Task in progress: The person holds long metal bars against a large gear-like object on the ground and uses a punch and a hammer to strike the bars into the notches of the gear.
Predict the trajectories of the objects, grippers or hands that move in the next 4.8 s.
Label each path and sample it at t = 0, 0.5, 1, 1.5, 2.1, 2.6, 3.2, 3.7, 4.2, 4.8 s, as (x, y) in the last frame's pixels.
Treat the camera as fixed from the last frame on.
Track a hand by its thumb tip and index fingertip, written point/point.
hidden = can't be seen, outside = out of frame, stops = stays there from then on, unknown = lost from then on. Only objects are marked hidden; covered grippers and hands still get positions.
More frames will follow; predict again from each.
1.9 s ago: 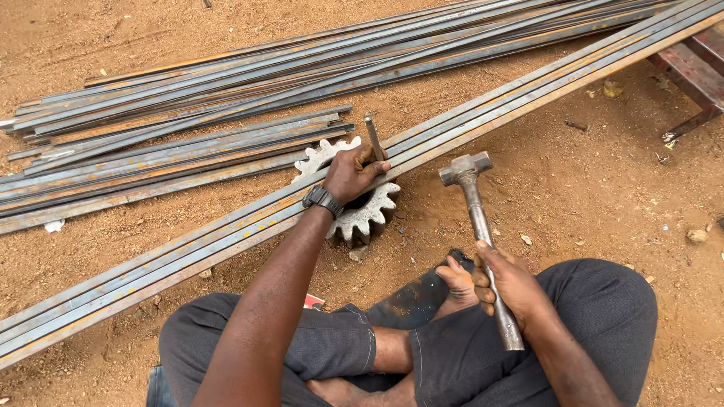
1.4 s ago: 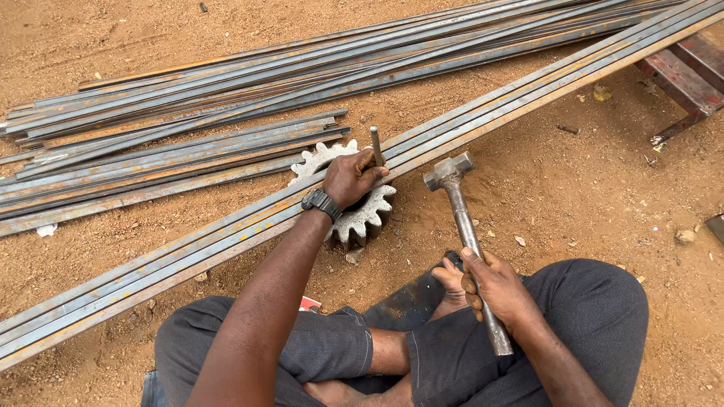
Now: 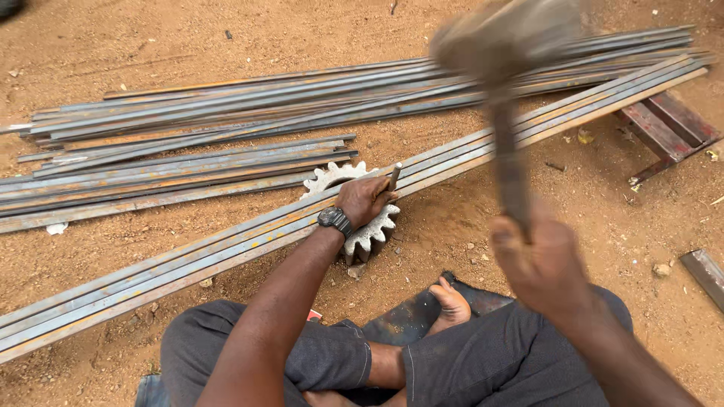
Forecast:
metal-handled hammer: (507, 141) (481, 241) (482, 251) (480, 250) (499, 250) stops
steel punch: (394, 180) (354, 155) (454, 142) (464, 135) (391, 162) (248, 212) (241, 208) (258, 213) (273, 218) (268, 207)
bundle of four long metal bars: (322, 213) (320, 217) (344, 204) (372, 194) (319, 214) (263, 230) (256, 235) (260, 235) (272, 239) (268, 228)
left hand: (393, 194)/(385, 191) (364, 168)/(362, 166) (453, 179)/(435, 152) (470, 174)/(448, 150) (402, 201)/(374, 179) (270, 253)/(243, 219) (265, 259)/(235, 225) (262, 257)/(243, 230) (269, 262)/(254, 234) (270, 255)/(254, 225)
right hand: (497, 225)/(503, 227) (474, 252)/(473, 255) (470, 254)/(466, 260) (476, 256)/(470, 258) (500, 251)/(493, 250) (496, 253)/(492, 251) (494, 249)/(490, 248) (495, 248)/(497, 237) (500, 246)/(497, 242) (499, 250)/(495, 245)

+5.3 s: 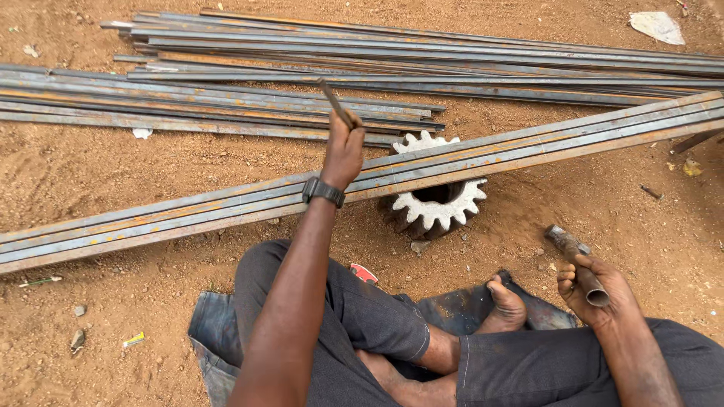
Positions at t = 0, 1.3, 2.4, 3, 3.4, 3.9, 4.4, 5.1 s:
metal-handled hammer: (578, 262) (580, 269) (469, 189) (469, 268) (469, 268) (473, 256) (449, 159) (465, 264)
steel punch: (337, 106) (374, 127) (398, 142) (378, 135) (381, 136) (394, 143) (399, 151) (382, 146)
left hand: (361, 127)/(358, 124) (389, 144)/(387, 140) (391, 149)/(392, 149) (391, 156)/(390, 151) (393, 156)/(390, 150) (398, 160)/(391, 149) (399, 163)/(392, 156) (395, 167)/(392, 162)
right hand: (579, 257)/(574, 258) (581, 257)/(570, 257) (458, 223)/(477, 165) (463, 298)/(486, 263) (463, 300)/(486, 263) (466, 291)/(490, 251) (453, 208)/(469, 134) (459, 296)/(480, 255)

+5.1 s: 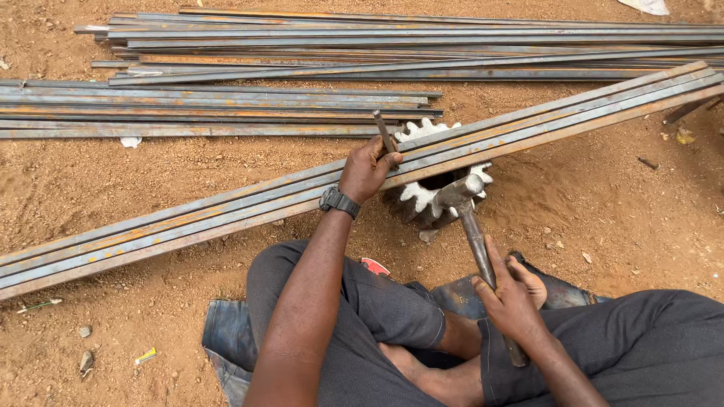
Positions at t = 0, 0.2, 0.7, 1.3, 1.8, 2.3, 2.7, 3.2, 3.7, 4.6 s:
metal-handled hammer: (478, 249) (476, 250) (476, 250) (680, 184) (485, 253) (479, 249) (478, 250) (702, 245) (486, 241) (527, 220)
steel punch: (386, 136) (387, 136) (391, 137) (406, 150) (387, 143) (393, 146) (395, 147) (411, 161) (387, 154) hidden
bundle of four long metal bars: (351, 181) (353, 179) (355, 179) (347, 178) (350, 181) (356, 181) (358, 181) (349, 180) (331, 183) (340, 183)
left hand: (401, 156)/(397, 151) (400, 156)/(395, 150) (402, 159)/(392, 146) (406, 163)/(404, 146) (403, 161)/(399, 152) (405, 167)/(399, 158) (406, 169)/(392, 148) (409, 175)/(406, 160) (398, 165)/(392, 159) (156, 235)/(173, 211)
right hand: (476, 281)/(492, 238) (475, 283)/(492, 241) (475, 284)/(492, 244) (561, 205)/(621, 141) (478, 279)/(497, 238) (475, 279)/(495, 241) (475, 281)/(494, 243) (619, 261)/(717, 213) (485, 274)/(494, 231) (578, 161)/(613, 90)

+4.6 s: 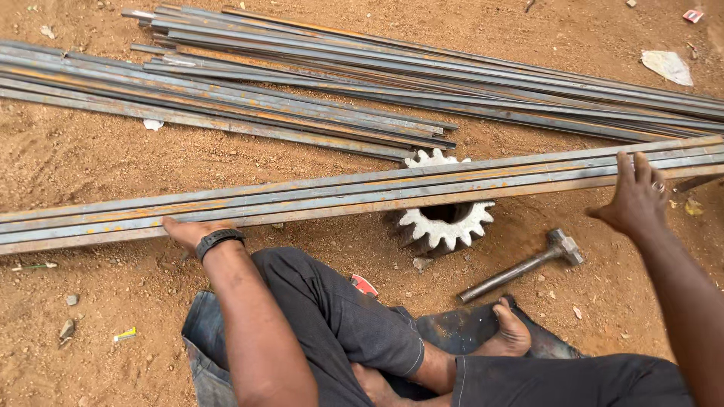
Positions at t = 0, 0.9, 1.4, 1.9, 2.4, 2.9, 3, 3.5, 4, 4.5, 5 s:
bundle of four long metal bars: (345, 196) (321, 202) (310, 191) (299, 184) (302, 187) (297, 205) (296, 211) (286, 210) (288, 209) (282, 206) (279, 204)
left hand: (160, 216)/(180, 196) (129, 199)/(137, 199) (170, 221)/(191, 212) (178, 191)/(199, 163) (179, 184)/(204, 155) (112, 195)/(144, 168) (106, 207)/(136, 175) (134, 202)/(166, 170) (134, 206)/(156, 175) (135, 207)/(157, 172) (132, 205)/(162, 171)
right hand: (583, 213)/(627, 151) (604, 222)/(600, 192) (558, 207)/(551, 178) (538, 172)/(543, 176) (562, 194)/(569, 174) (521, 181)/(535, 186) (511, 181)/(528, 187) (499, 177)/(516, 184) (491, 174)/(507, 177) (490, 175)/(510, 181) (495, 170)/(513, 179)

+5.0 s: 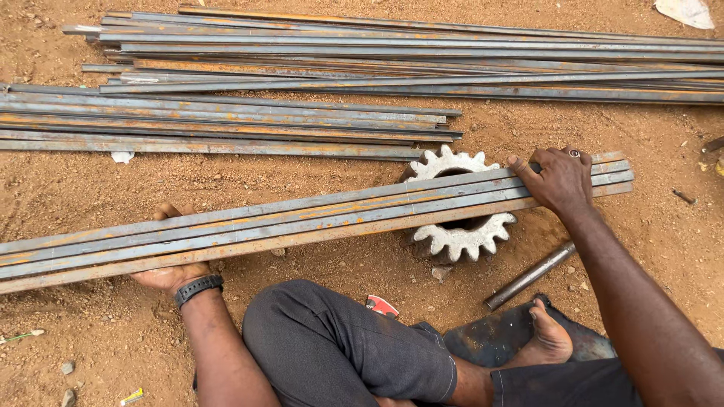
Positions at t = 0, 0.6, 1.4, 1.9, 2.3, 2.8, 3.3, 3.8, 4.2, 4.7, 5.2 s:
metal-handled hammer: (543, 267) (543, 267) (595, 258) (541, 316) (528, 314) (530, 319) (624, 246) (512, 264) (501, 315) stops
steel punch: hidden (131, 307) (376, 159) (384, 161) (383, 162) (385, 162) (413, 162) (400, 162) (388, 165) (391, 166) (398, 170)
bundle of four long metal bars: (277, 224) (270, 227) (266, 232) (278, 229) (282, 227) (280, 227) (265, 229) (256, 231) (269, 230) stops
left hand: (114, 259)/(141, 217) (133, 274)/(143, 258) (400, 174)/(389, 165) (407, 177)/(396, 167) (409, 177)/(396, 169) (409, 178)/(400, 169) (413, 179)/(405, 166) (407, 182)/(398, 175) (408, 185)/(399, 174) (409, 189)/(403, 176) (411, 192)/(405, 175)
right hand: (512, 163)/(531, 168) (537, 164)/(560, 141) (589, 252)/(585, 254) (533, 357)/(538, 328) (521, 353)/(528, 329) (526, 362)/(535, 337) (611, 348)/(684, 269) (516, 302)/(535, 253) (499, 345)/(513, 302) stops

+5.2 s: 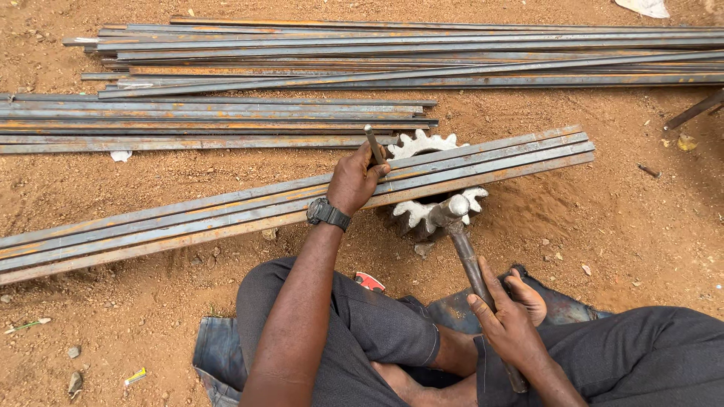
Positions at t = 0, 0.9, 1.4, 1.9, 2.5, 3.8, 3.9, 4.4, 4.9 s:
metal-handled hammer: (474, 274) (647, 112) (479, 261) (480, 272) (479, 269) (484, 275) (486, 277) (481, 272) (480, 272)
steel punch: (376, 148) (391, 153) (372, 152) (374, 154) (374, 153) (368, 160) (369, 163) (383, 177) (389, 179)
left hand: (388, 168)/(382, 153) (392, 173)/(384, 150) (387, 166)/(380, 155) (392, 176)/(385, 162) (393, 176)/(385, 162) (387, 182)/(381, 174) (386, 187)/(380, 170) (352, 201)/(357, 190) (380, 214)/(372, 196)
right hand: (473, 301)/(483, 265) (578, 221)/(668, 123) (475, 284)/(487, 239) (478, 298)/(491, 259) (478, 298)/(491, 261) (482, 291)/(495, 250) (481, 296)/(494, 258) (478, 298)/(491, 264) (478, 300)/(491, 264)

